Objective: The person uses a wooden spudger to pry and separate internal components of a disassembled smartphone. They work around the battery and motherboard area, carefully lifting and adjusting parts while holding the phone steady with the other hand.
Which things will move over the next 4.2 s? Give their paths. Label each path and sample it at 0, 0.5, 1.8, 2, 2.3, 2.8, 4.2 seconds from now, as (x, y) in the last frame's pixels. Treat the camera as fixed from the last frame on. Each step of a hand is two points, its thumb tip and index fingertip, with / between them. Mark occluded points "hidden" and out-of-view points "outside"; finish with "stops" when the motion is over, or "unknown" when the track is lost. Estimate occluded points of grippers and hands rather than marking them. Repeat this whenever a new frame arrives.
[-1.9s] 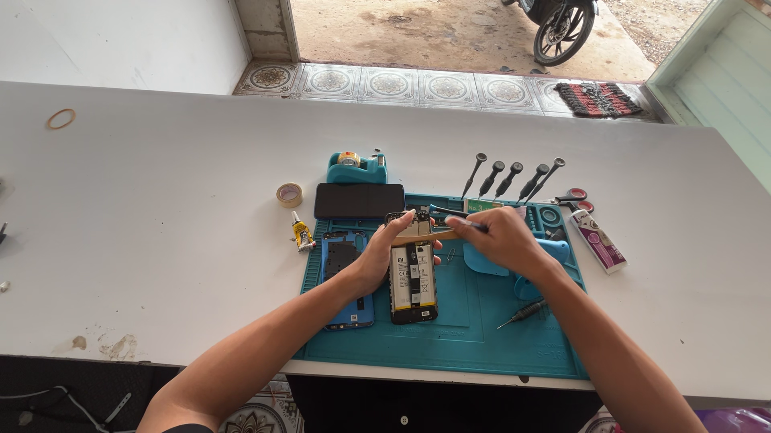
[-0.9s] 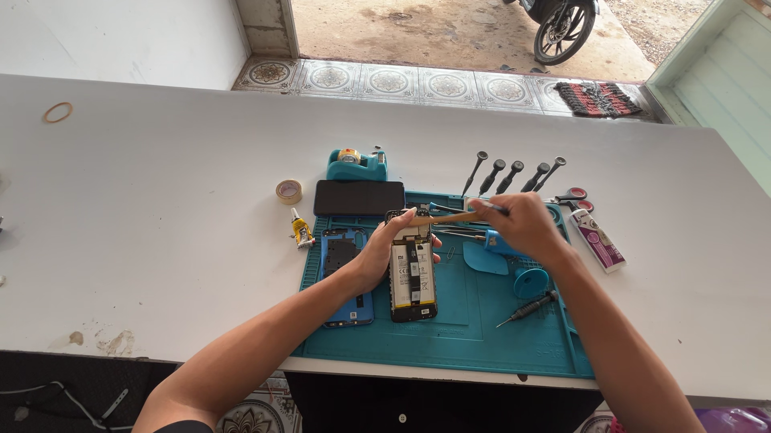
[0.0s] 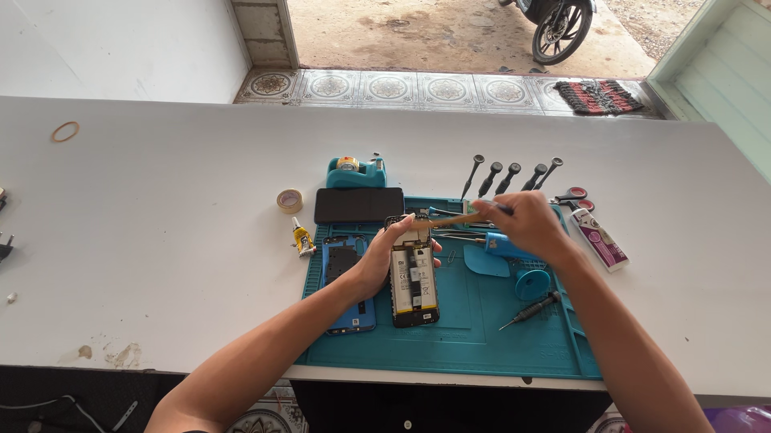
wooden brush-like spudger: (455, 220) (451, 219) (451, 216) (433, 236) (454, 215) (454, 215) (433, 235)
black tweezers: (490, 204) (485, 206) (481, 206) (462, 222) (487, 203) (488, 204) (460, 226)
right hand: (474, 207)/(487, 224) (471, 208)/(484, 228) (465, 207)/(474, 226) (452, 224)/(455, 235) (472, 205)/(479, 223) (471, 204)/(479, 223) (449, 225)/(464, 243)

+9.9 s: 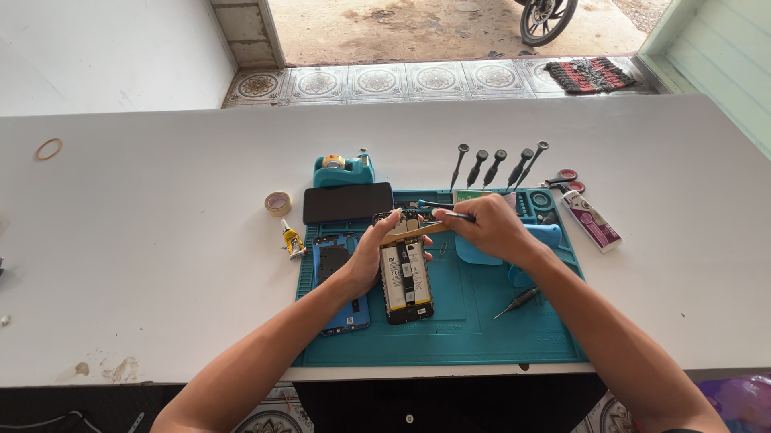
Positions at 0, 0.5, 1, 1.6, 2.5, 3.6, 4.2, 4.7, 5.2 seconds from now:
wooden brush-like spudger: (423, 231) (422, 231) (434, 222) stops
black tweezers: (449, 214) (447, 216) (457, 207) (451, 212) (463, 206) (465, 206) (469, 200) (468, 202) (463, 208)
left hand: (394, 215)/(421, 225) (395, 213)/(421, 225) (408, 223)/(419, 235) stops
right hand: (441, 215)/(461, 235) (440, 215)/(457, 234) (447, 209)/(461, 224) (445, 216)/(460, 225) (451, 215)/(475, 227) stops

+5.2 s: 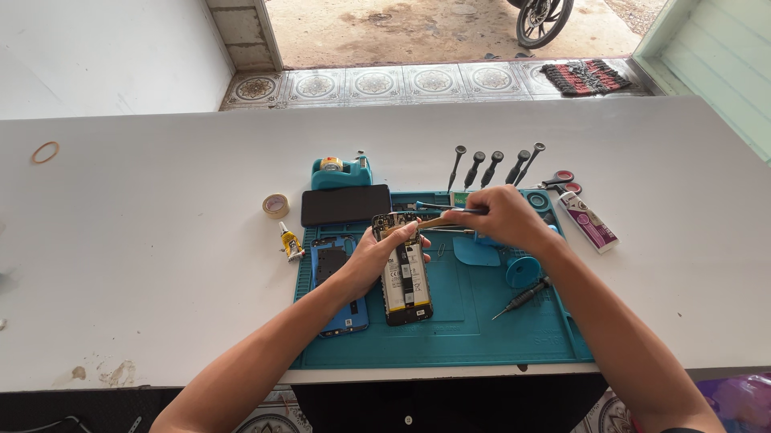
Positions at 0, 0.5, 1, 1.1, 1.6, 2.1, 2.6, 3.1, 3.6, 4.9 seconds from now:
wooden brush-like spudger: (431, 223) (428, 226) (425, 229) (431, 223) (427, 229) (420, 232) (420, 233) (422, 232) (422, 233) (435, 223)
black tweezers: (460, 209) (454, 214) (449, 218) (461, 208) (452, 215) (441, 219) (441, 220) (446, 220) (447, 221) (464, 208)
right hand: (448, 219)/(477, 229) (443, 223)/(472, 233) (439, 228)/(468, 236) (447, 219)/(472, 228) (441, 227)/(469, 234) (434, 230)/(463, 238) (434, 231)/(466, 239) (437, 229)/(466, 236) (437, 230)/(470, 236) (450, 220)/(474, 225)

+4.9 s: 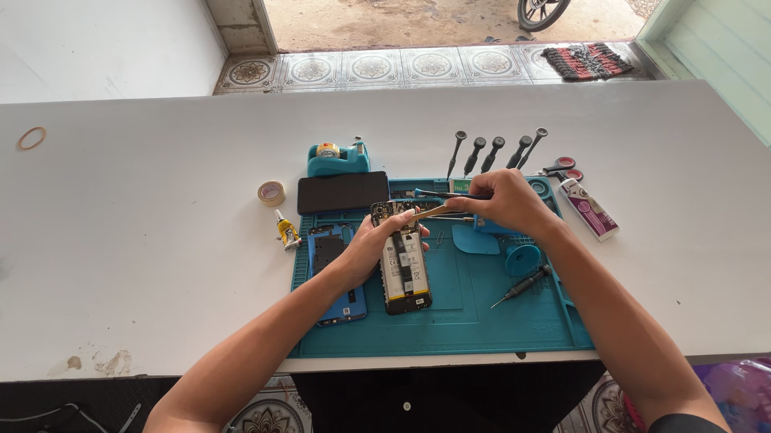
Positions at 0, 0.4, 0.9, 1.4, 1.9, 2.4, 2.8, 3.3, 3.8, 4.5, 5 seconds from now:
wooden brush-like spudger: (434, 210) (434, 212) (432, 214) (431, 215) (429, 218) (426, 219) (423, 220) (424, 225) (427, 243) (416, 275) (437, 244)
black tweezers: (464, 195) (462, 196) (459, 197) (457, 201) (454, 204) (450, 206) (446, 211) (456, 210) (461, 211) (445, 238) (471, 210)
left hand: (408, 216)/(418, 230) (408, 216)/(420, 231) (408, 218)/(419, 228) (409, 218)/(419, 227) (410, 218)/(420, 229) (410, 218)/(420, 228) (409, 218)/(422, 229) (402, 207)/(418, 225) (393, 201)/(420, 219) (402, 208)/(422, 229) (415, 231)/(421, 235)
right hand: (449, 207)/(474, 212) (449, 209)/(477, 213) (447, 211)/(474, 216) (446, 213)/(472, 219) (442, 217)/(472, 221) (440, 217)/(471, 224) (436, 218)/(467, 227) (444, 219)/(477, 224) (451, 231)/(484, 228) (440, 257)/(468, 244) (460, 233)/(490, 226)

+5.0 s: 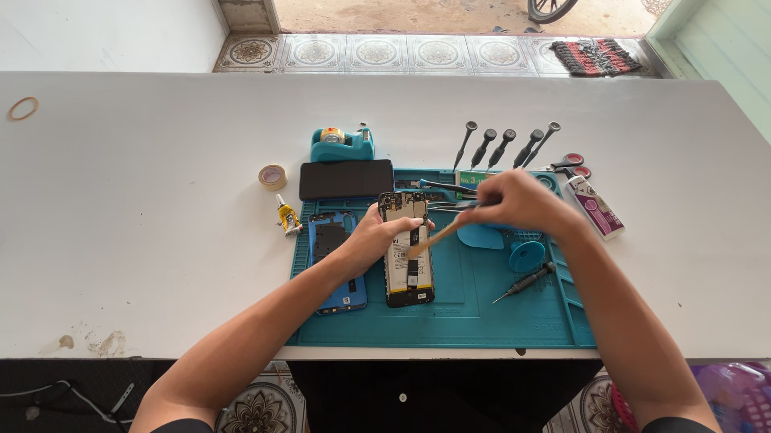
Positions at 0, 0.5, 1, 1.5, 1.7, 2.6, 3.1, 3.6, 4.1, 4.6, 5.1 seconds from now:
wooden brush-like spudger: (437, 236) (450, 220) (443, 234) (432, 247) (447, 218) (411, 256) (434, 232) (444, 224) (440, 225) (433, 241) (424, 263)
black tweezers: (473, 203) (493, 185) (480, 198) (465, 208) (485, 186) (445, 219) (469, 199) (481, 188) (476, 189) (463, 201) (452, 216)
left hand: (417, 222)/(422, 226) (419, 224)/(427, 219) (415, 231)/(430, 208) (408, 226)/(428, 212) (409, 220)/(404, 218) (412, 232)/(431, 206) (421, 232)/(431, 212) (421, 231)/(431, 211) (422, 228)/(426, 223) (423, 230)/(430, 227) (426, 236)/(432, 225)
right hand: (462, 226)/(492, 220) (477, 207)/(507, 207) (468, 220)/(498, 214) (456, 230)/(481, 220) (469, 206)/(494, 202) (439, 237)/(466, 227) (459, 217)/(479, 211) (466, 211)/(490, 204) (462, 211)/(485, 204) (455, 222)/(475, 209) (447, 241)/(468, 224)

